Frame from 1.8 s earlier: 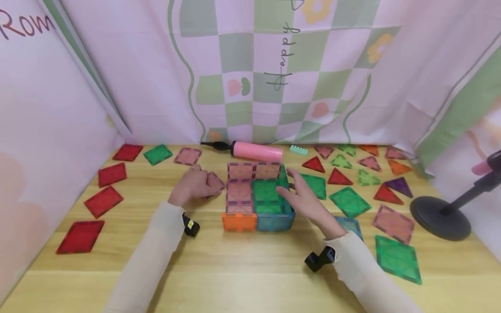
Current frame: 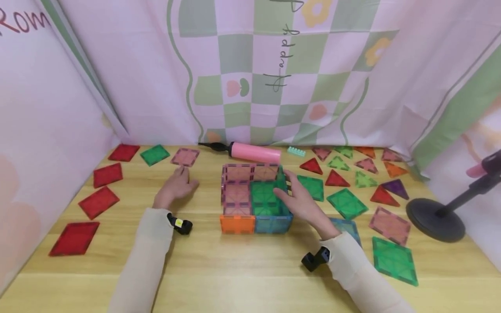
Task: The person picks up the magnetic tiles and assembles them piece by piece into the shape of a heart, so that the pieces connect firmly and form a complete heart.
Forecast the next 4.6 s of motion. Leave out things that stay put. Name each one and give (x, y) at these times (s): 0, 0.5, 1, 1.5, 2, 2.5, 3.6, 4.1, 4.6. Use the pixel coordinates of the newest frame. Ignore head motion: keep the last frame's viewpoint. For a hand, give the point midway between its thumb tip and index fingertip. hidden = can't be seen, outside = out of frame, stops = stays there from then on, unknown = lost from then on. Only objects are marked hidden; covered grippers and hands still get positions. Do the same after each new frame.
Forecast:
pink square tile: (185, 157) (187, 162) (192, 176) (196, 189) (209, 200) (221, 201) stops
red square tile: (74, 239) (74, 239) (74, 239) (74, 239) (74, 239) (74, 239) (74, 239) (79, 238) (85, 238)
left hand: (203, 172) (208, 175) (209, 179) (214, 194) (226, 195) (231, 200) (184, 189) (104, 215) (99, 231)

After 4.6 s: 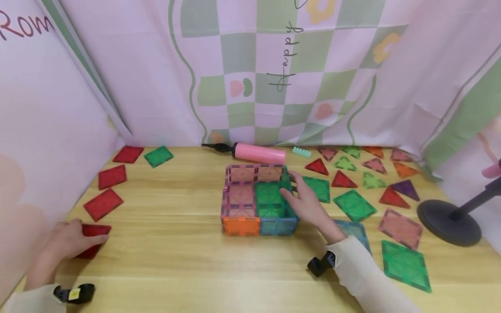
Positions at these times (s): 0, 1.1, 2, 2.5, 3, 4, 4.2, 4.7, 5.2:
red square tile: (88, 241) (181, 190) (275, 170) (278, 176) (273, 175) stops
red square tile: (103, 204) (103, 204) (103, 204) (103, 204) (103, 204) (110, 200) (110, 200) (130, 199) (157, 196)
left hand: (103, 233) (194, 187) (287, 174) (291, 181) (263, 168) (128, 193) (124, 197) (146, 198) (174, 195)

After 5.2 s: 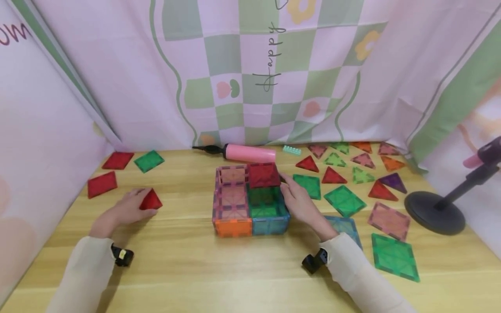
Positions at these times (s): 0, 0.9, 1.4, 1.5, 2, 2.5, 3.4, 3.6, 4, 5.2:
red square tile: (148, 202) (197, 177) (230, 171) (232, 171) (236, 177) (231, 176) stops
green square tile: (149, 161) (149, 161) (149, 161) (149, 161) (149, 161) (149, 161) (151, 161) (156, 169) (164, 179) (180, 185)
left hand: (165, 200) (213, 176) (246, 170) (248, 171) (251, 177) (221, 172) (172, 175) (176, 183) (178, 195) (189, 190)

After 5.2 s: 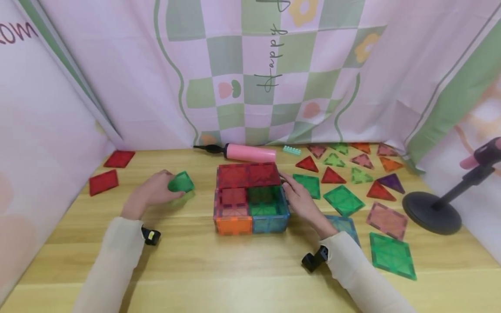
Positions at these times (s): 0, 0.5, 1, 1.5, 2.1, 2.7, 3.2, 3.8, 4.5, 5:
green square tile: (181, 183) (208, 175) (269, 196) (270, 200) stops
red square tile: (103, 182) (103, 182) (103, 182) (103, 182) (103, 182) (103, 182) (103, 182) (137, 192) (148, 199) (172, 192)
left hand: (190, 189) (219, 177) (278, 198) (283, 202) (266, 200) (170, 185) (135, 183) (170, 199) (165, 197) (188, 192)

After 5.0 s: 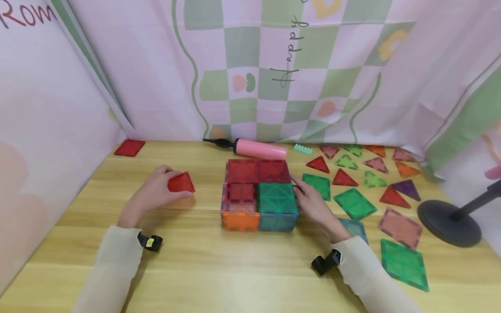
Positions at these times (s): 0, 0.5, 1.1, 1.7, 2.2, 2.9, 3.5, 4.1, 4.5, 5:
magnetic tile box: (259, 195) (259, 195) (259, 195) (259, 195) (257, 195) (227, 193) (210, 182) (191, 167) stops
red square tile: (273, 171) (273, 171) (273, 171) (273, 171) (272, 171) (244, 169) (225, 159) (206, 145) stops
red square tile: (242, 170) (242, 170) (242, 170) (242, 170) (240, 171) (212, 169) (195, 160) (179, 147) stops
green square tile: (277, 197) (277, 197) (277, 197) (277, 197) (274, 197) (245, 194) (225, 181) (205, 165) stops
red square tile: (180, 183) (220, 188) (244, 197) (240, 197) (238, 196) (209, 194) (191, 182) (173, 166) stops
left hand: (196, 184) (240, 188) (264, 200) (248, 191) (239, 191) (211, 189) (191, 179) (175, 163) stops
right hand: (302, 178) (302, 179) (301, 179) (299, 187) (298, 196) (266, 196) (246, 185) (226, 168) (227, 172) (281, 187)

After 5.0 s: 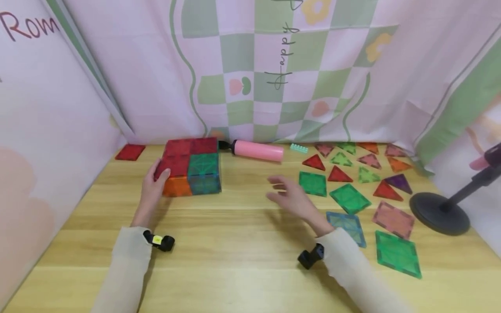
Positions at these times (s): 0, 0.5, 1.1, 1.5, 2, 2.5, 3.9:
red triangle tile: (339, 176) (339, 176) (337, 174) (337, 172) (332, 172) (294, 192) (256, 210)
left hand: (174, 163) (174, 163) (173, 164) (176, 163) (177, 165) (188, 167) (262, 210)
right hand: (279, 185) (336, 169) (345, 174) (344, 179) (344, 169) (307, 189) (297, 183)

